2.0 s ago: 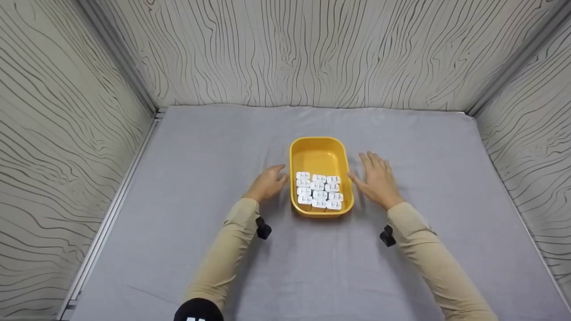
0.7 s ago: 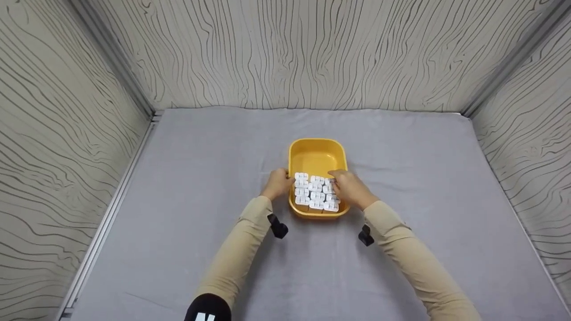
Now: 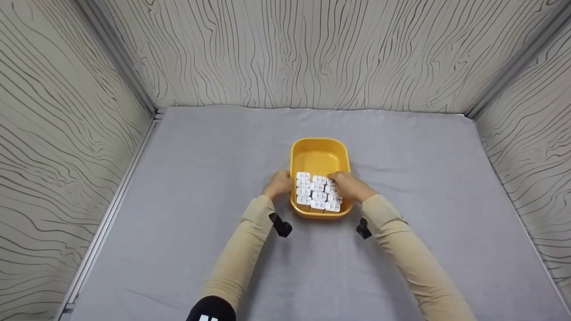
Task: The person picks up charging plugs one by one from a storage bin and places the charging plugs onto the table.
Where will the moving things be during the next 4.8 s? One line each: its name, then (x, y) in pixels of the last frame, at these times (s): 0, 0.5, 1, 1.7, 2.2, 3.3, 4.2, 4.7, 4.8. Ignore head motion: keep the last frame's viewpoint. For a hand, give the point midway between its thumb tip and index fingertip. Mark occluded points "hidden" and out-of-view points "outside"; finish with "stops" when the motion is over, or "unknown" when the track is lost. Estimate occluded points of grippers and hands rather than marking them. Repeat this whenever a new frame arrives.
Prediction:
white charging plug: (331, 182) (331, 181) (330, 181) (331, 178) (332, 178) (351, 163) (355, 169) stops
right hand: (338, 190) (338, 191) (337, 191) (339, 187) (339, 186) (361, 172) (363, 179) stops

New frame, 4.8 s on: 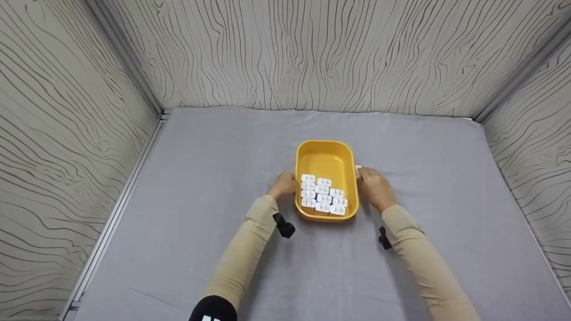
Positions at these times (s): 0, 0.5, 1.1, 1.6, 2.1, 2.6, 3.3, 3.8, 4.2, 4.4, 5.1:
right hand: (366, 180) (367, 182) (366, 183) (366, 186) (367, 186) (365, 186) (347, 190) (341, 197) (339, 198) stops

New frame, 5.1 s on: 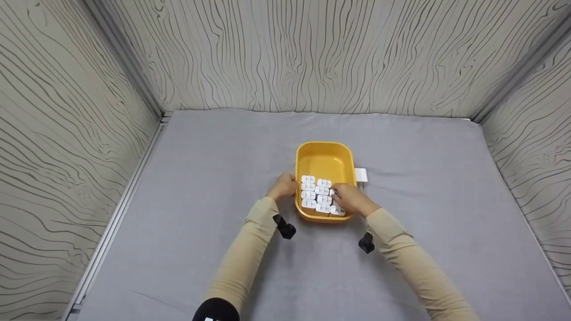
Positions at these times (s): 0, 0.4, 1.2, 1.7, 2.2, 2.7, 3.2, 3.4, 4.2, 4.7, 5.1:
white charging plug: (333, 192) (333, 192) (334, 189) (338, 187) (340, 182) (346, 177) (354, 177) (359, 176) (371, 176) stops
right hand: (339, 203) (339, 204) (339, 201) (345, 200) (347, 191) (353, 186) (362, 185) (367, 185) (380, 185) stops

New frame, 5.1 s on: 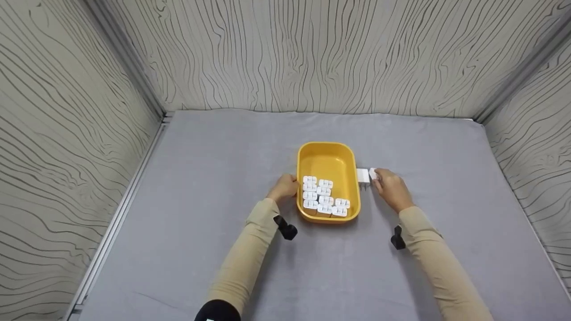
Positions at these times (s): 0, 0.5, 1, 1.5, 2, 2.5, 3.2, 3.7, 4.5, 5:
right hand: (381, 183) (379, 184) (379, 189) (377, 191) (373, 190) (364, 191) (350, 197) (345, 202) (346, 211) (344, 212)

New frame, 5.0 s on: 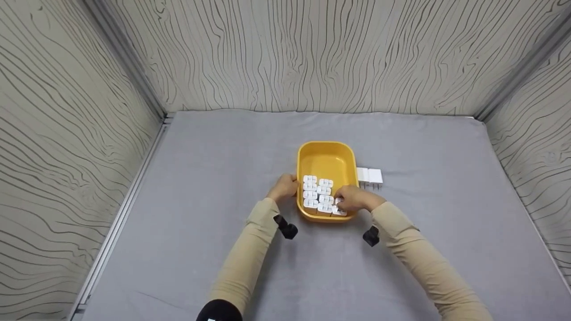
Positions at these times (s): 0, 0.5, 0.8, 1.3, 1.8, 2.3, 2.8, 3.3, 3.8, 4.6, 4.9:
white charging plug: (338, 202) (338, 201) (338, 201) (339, 196) (339, 194) (339, 192) (340, 191) (343, 188) (354, 180) (377, 177) (384, 176)
right hand: (344, 211) (344, 212) (344, 212) (346, 204) (348, 202) (348, 200) (348, 200) (352, 195) (362, 188) (386, 185) (393, 185)

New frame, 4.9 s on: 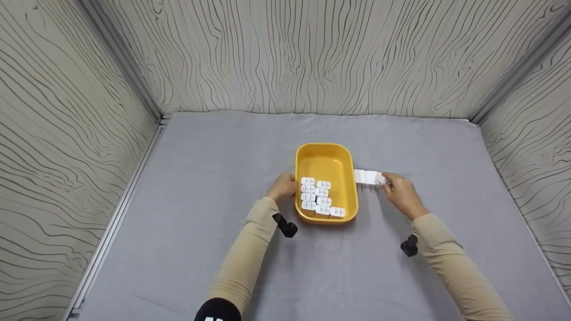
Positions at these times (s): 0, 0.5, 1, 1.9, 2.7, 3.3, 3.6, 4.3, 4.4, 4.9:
right hand: (390, 187) (393, 186) (392, 185) (389, 190) (377, 193) (364, 198) (360, 201) (348, 208) (347, 209) (343, 213)

